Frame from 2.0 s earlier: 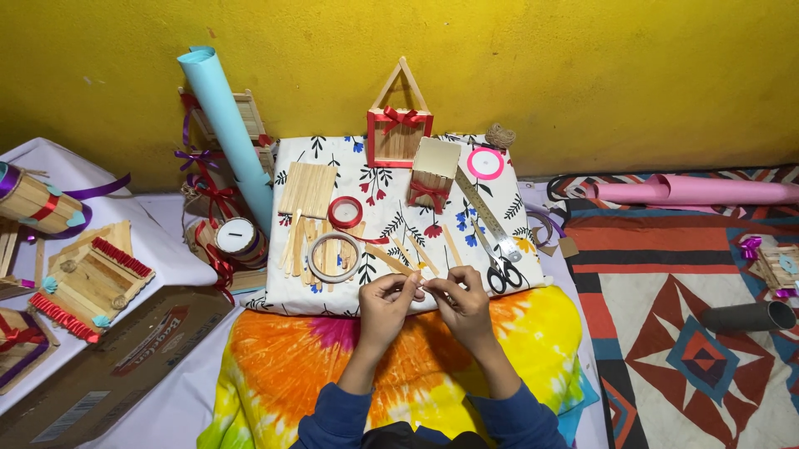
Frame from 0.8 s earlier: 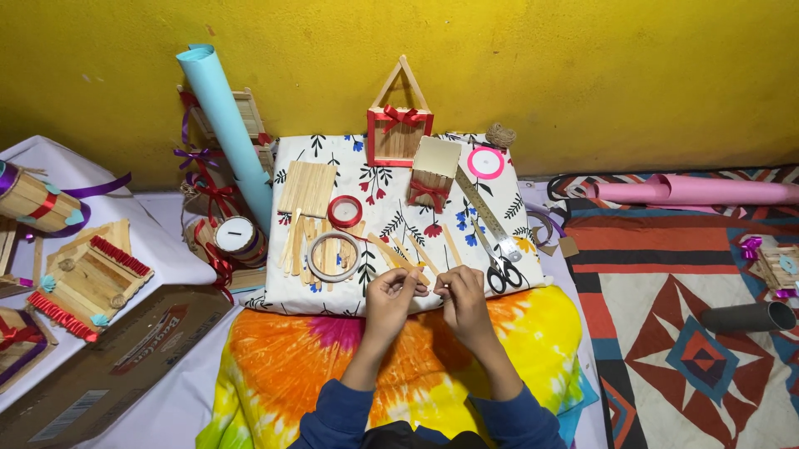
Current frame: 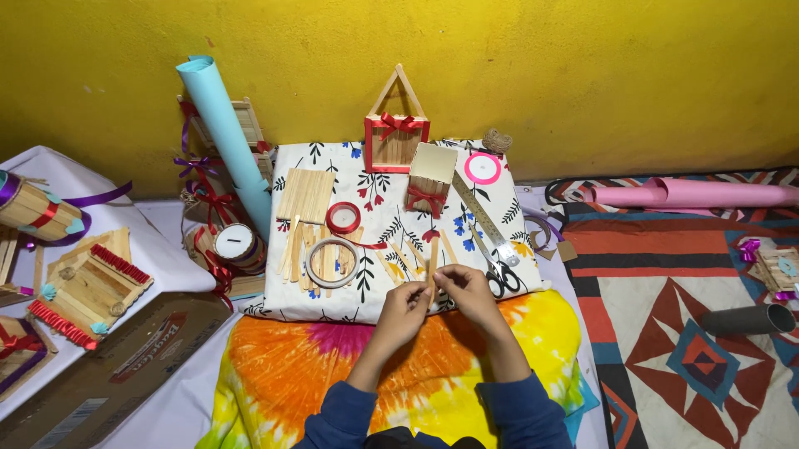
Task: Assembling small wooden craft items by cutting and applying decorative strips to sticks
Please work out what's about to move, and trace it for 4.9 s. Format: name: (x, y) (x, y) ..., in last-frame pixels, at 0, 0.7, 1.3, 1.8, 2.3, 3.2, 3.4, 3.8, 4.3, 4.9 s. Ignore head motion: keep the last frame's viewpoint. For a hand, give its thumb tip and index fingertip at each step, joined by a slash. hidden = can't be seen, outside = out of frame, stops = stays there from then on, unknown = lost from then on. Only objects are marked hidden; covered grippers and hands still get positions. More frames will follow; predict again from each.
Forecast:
wooden craft stick: (433, 264) (433, 248) stops
wooden craft stick with taped ends: (418, 259) (418, 259) (397, 257) (408, 284) (405, 295) (383, 321) stops
left hand: (432, 291)/(436, 288) (410, 276)/(412, 259) (391, 279)/(389, 262) (400, 271)/(402, 267) (419, 291)/(417, 282) (395, 289)/(394, 280) (389, 290)/(387, 281) (388, 294)/(386, 286) (389, 294)/(387, 286) (384, 296)/(382, 290)
right hand: (434, 273)/(430, 272) (436, 249)/(436, 248) (412, 266)/(415, 269) (422, 300)/(418, 295) (421, 282)/(420, 272) (464, 266)/(462, 262) (447, 289)/(447, 278) (456, 271)/(459, 270) (481, 265)/(479, 260) (410, 279)/(409, 275)

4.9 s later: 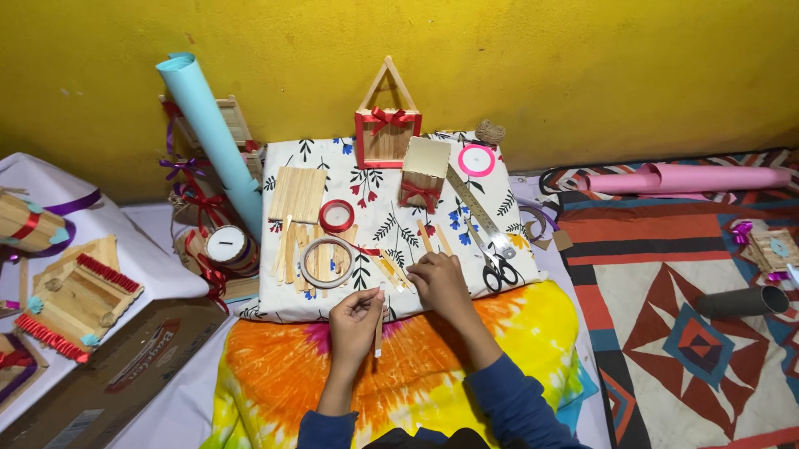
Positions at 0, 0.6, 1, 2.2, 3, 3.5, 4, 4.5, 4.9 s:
wooden craft stick with taped ends: (380, 327) (388, 325) (382, 325) (391, 308) (393, 316) (396, 318) (395, 318) (399, 314) (403, 312)
left hand: (382, 296)/(380, 289) (391, 296)/(392, 291) (384, 295)/(385, 290) (403, 284)/(401, 276) (404, 285)/(402, 275) (407, 285)/(405, 275) (408, 289)/(407, 279) (408, 290)/(408, 283) (411, 291)/(411, 284)
right hand: (408, 277)/(407, 273) (447, 265)/(447, 256) (425, 266)/(426, 265) (401, 272)/(400, 269) (403, 272)/(403, 271) (406, 273)/(409, 274) (409, 276)/(413, 275) stops

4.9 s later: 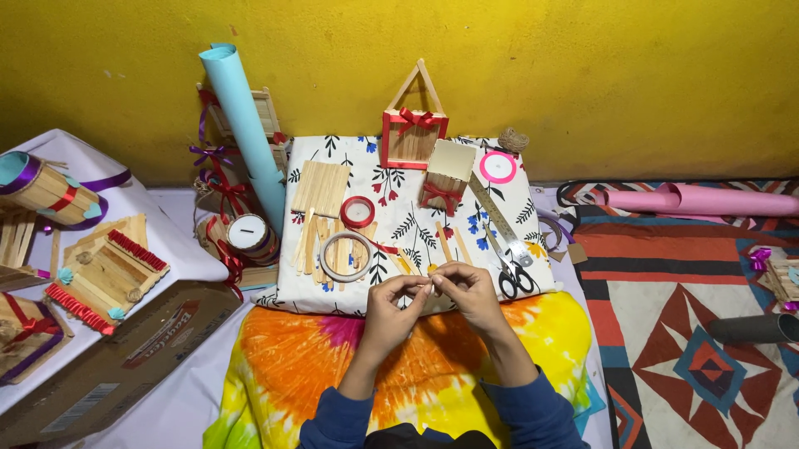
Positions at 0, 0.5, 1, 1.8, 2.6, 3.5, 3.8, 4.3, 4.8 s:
wooden craft stick with taped ends: (421, 308) (421, 308) (421, 309) (420, 312) (424, 310) (424, 322) (421, 315) (433, 292) (433, 276)
left hand: (431, 287)/(432, 280) (432, 286)/(431, 279) (430, 285)/(433, 280) (431, 287)/(433, 279) (433, 289)/(436, 280) (438, 290)/(438, 281) (426, 282)/(424, 274) (422, 278)/(413, 270) (423, 271)/(412, 267)
right hand: (432, 278)/(431, 277) (429, 273)/(428, 276) (432, 272)/(430, 272) (439, 274)/(439, 261) (444, 279)/(442, 277) (446, 277)/(448, 281) (446, 275)/(448, 280) (465, 271)/(464, 273) (504, 264)/(500, 264)

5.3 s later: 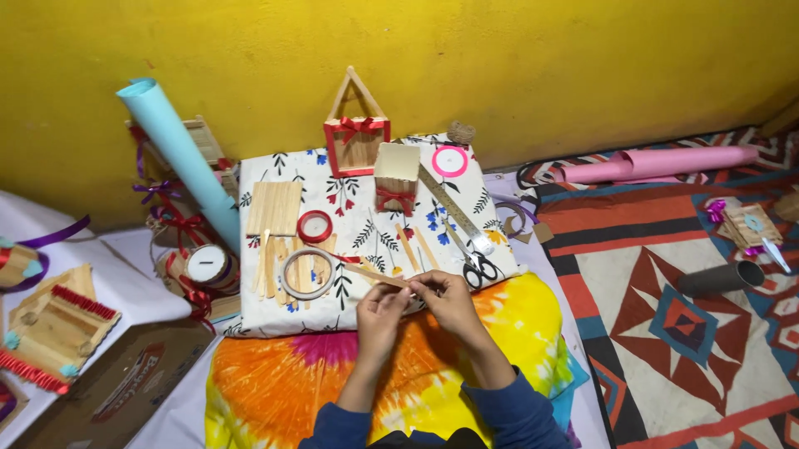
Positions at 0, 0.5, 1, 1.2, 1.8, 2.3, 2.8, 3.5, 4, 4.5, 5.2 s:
wooden craft stick with taped ends: (377, 277) (354, 284) (339, 292) (342, 294) (343, 296) (345, 299) (361, 274) stops
left hand: (410, 289)/(402, 284) (382, 288)/(382, 289) (377, 291)/(377, 292) (378, 293)/(379, 292) (379, 295)/(380, 295) (381, 296)/(380, 291) (387, 289)/(390, 293) stops
right hand: (410, 285)/(409, 282) (386, 294)/(386, 283) (388, 292)/(385, 291) (389, 295)/(384, 293) (393, 297)/(387, 298) (392, 296)/(388, 294) (391, 294)/(391, 289) stops

